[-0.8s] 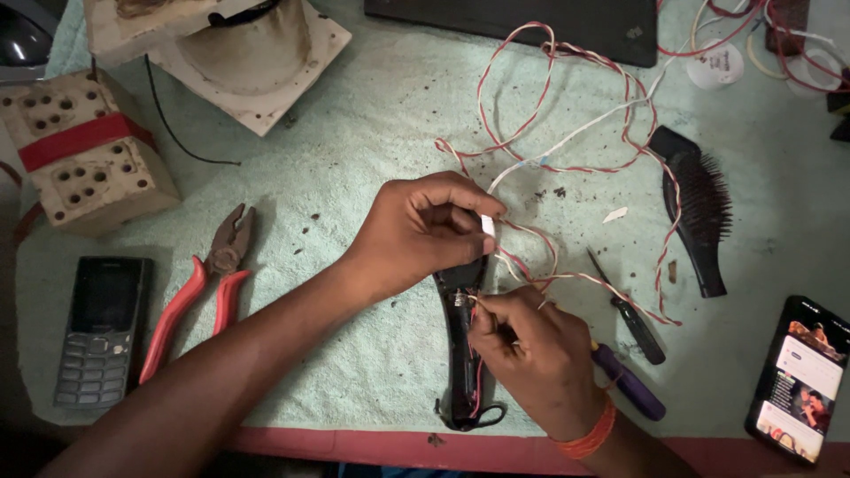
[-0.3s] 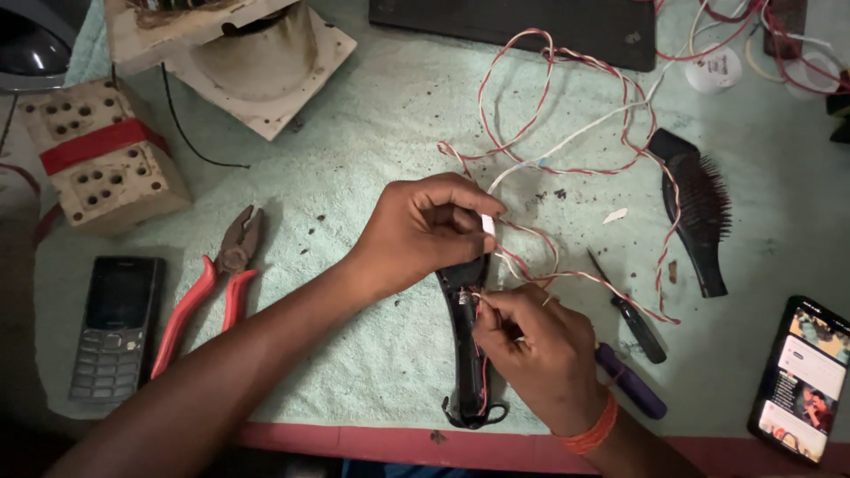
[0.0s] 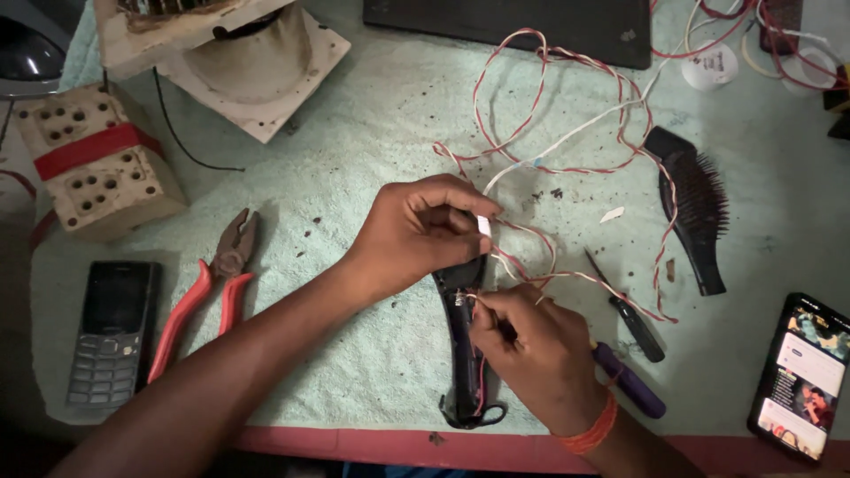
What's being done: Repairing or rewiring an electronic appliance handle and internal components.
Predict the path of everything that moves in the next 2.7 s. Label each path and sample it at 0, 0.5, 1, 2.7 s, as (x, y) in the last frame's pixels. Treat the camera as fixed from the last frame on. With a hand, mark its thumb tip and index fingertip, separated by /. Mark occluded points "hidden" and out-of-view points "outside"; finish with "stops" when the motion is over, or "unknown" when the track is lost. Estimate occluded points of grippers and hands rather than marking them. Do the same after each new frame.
white charging cable: (560, 141) (570, 139) (582, 133) (624, 128)
right hand: (479, 311)/(488, 299) (485, 315)/(492, 300) (535, 365)/(519, 329) outside

